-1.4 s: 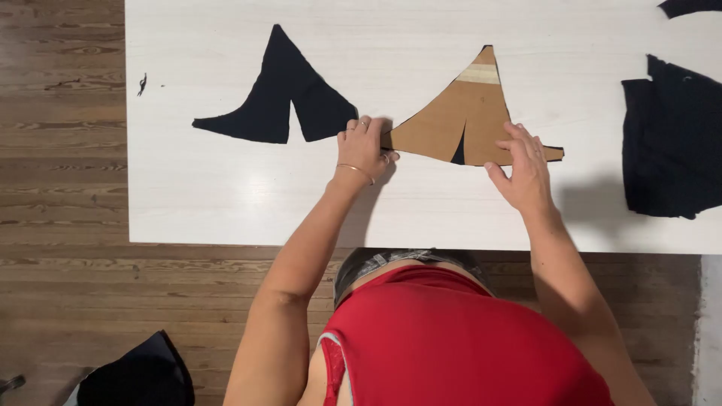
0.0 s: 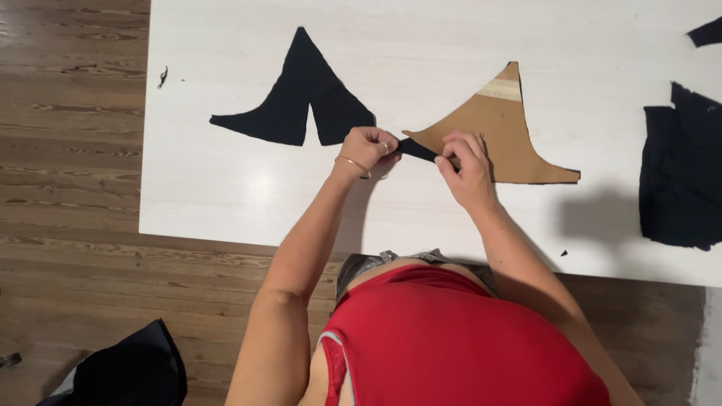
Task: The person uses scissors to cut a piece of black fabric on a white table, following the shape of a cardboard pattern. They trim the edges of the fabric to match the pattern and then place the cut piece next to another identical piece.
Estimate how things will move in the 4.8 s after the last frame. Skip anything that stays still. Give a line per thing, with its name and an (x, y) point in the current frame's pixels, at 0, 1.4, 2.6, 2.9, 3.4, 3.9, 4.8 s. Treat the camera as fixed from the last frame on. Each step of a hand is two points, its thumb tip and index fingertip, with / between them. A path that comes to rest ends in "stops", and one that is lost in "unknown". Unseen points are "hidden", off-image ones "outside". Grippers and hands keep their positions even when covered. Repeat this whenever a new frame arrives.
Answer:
black triangular fabric piece with notch: (474, 144) (490, 139) (480, 141) stops
left hand: (392, 148)/(401, 146) (384, 155)/(389, 147) (527, 202)/(548, 165) (520, 193)/(543, 166) (521, 192)/(539, 169) (511, 162)/(526, 154) (511, 168)/(527, 161)
right hand: (436, 156)/(446, 158) (431, 162)/(430, 157) (576, 183)/(577, 180) (586, 178)/(578, 175) (585, 179)/(578, 175) (568, 185)/(571, 181) (569, 187)/(577, 189)

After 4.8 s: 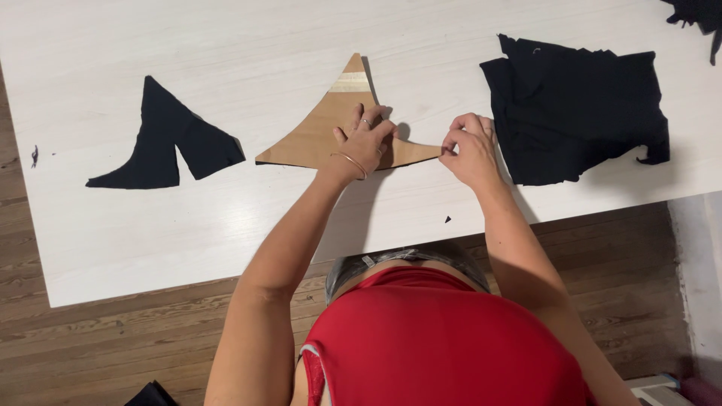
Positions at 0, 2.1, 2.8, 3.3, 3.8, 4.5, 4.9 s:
black triangular fabric piece with notch: (347, 131) (336, 149) (336, 149) (337, 158) stops
scissors with black and red handles: hidden hidden (379, 227) (349, 205) (344, 196) (343, 189) (338, 182)
left hand: (382, 150)/(393, 139) (404, 167)/(391, 121) (322, 156)/(340, 140) (318, 156)/(326, 129) (317, 155)/(326, 133) (314, 153)/(325, 131) (309, 150)/(324, 130)
right hand: (442, 153)/(449, 152) outside/(715, 65) (388, 241)/(381, 225) (347, 225)/(356, 205) (340, 215)/(350, 197) (337, 207)/(347, 189) (332, 200)/(342, 184)

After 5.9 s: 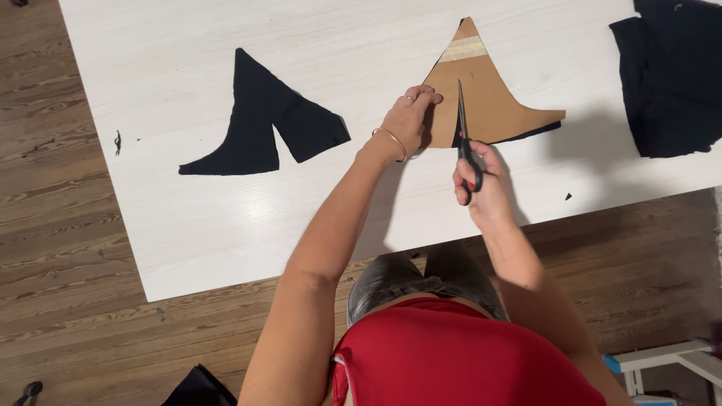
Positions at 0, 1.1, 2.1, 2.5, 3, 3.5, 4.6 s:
brown cardboard pattern: (472, 92) (470, 97) (467, 104) (464, 103) (466, 107) (467, 112) (470, 120)
black triangular fabric piece with notch: (457, 135) (463, 133) (468, 140) (468, 141) (470, 145) (472, 150) (477, 150)
scissors with black and red handles: (465, 142) (477, 203) (470, 190) (471, 190) (473, 181) (476, 177) (478, 171)
left hand: (418, 128)/(439, 103) (450, 161)/(450, 133) (448, 155)/(448, 160) (448, 156)/(450, 161) (450, 158)/(451, 166) (454, 166)/(452, 172) (459, 176)/(454, 181)
right hand: (460, 158)/(467, 144) (484, 221)/(481, 207) (466, 208)/(471, 193) (464, 210)/(472, 194) (468, 202)/(475, 186) (472, 199)/(477, 183) (474, 193)/(480, 176)

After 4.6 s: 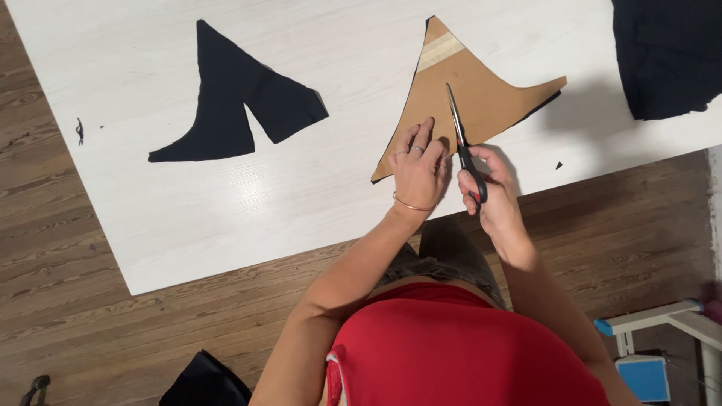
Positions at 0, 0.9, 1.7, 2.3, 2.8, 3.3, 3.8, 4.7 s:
brown cardboard pattern: (455, 92) (445, 96) (445, 96) (445, 96) (445, 96) (445, 96) (445, 96) outside
black triangular fabric piece with notch: (463, 124) (449, 101) (449, 101) (449, 101) (449, 101) (449, 101) (449, 101) (436, 106)
scissors with black and red handles: (464, 147) (579, 187) outside outside outside outside hidden hidden
left hand: (445, 153)/(440, 159) (457, 145)/(454, 117) outside outside outside (511, 189)/(516, 164) (389, 185)/(392, 166) (406, 178)/(407, 161)
right hand: (460, 170)/(467, 152) (580, 225)/(580, 189) outside outside outside outside (539, 57)/(538, 44) outside

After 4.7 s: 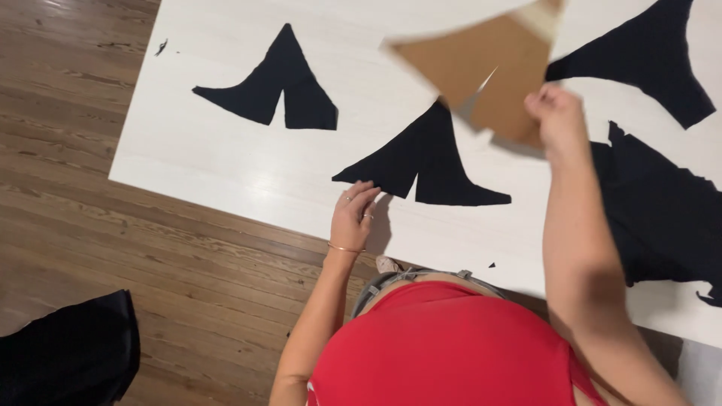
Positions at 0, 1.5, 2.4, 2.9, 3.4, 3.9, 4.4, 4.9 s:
brown cardboard pattern: (496, 68) (562, 118) stops
black triangular fabric piece with notch: (424, 160) (423, 147) (457, 154) stops
scissors with black and red handles: hidden hidden hidden hidden outside (484, 302) (470, 278) (471, 274)
left hand: (372, 202)/(380, 188) (343, 160)/(334, 162) (408, 218)/(432, 202) (475, 281)/(464, 232) (437, 263)/(433, 238) (396, 235)/(404, 224) (404, 235)/(414, 228) (408, 232)/(419, 227)
right hand: (525, 95)/(529, 102) (468, 201)/(467, 181) (455, 246)/(471, 201) outside outside (485, 323)/(476, 295) (459, 301)/(462, 276) (458, 303)/(463, 276)

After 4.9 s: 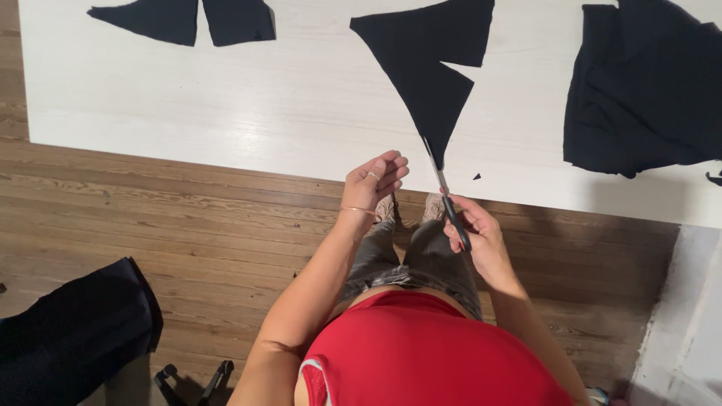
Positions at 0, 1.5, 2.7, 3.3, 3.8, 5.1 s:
scissors with black and red handles: (447, 196) (459, 190) (501, 237) (479, 220) (471, 214) (450, 184)
left hand: (383, 160)/(395, 153) (380, 153)/(432, 145) (427, 151)/(433, 163) (428, 163)/(435, 159) (431, 161)/(435, 160) (432, 169)/(436, 166)
right hand: (443, 229)/(447, 199) (464, 218)/(462, 193) (525, 265)/(500, 243) (495, 247)/(484, 220) (484, 241)/(477, 215) (454, 213)/(454, 189)

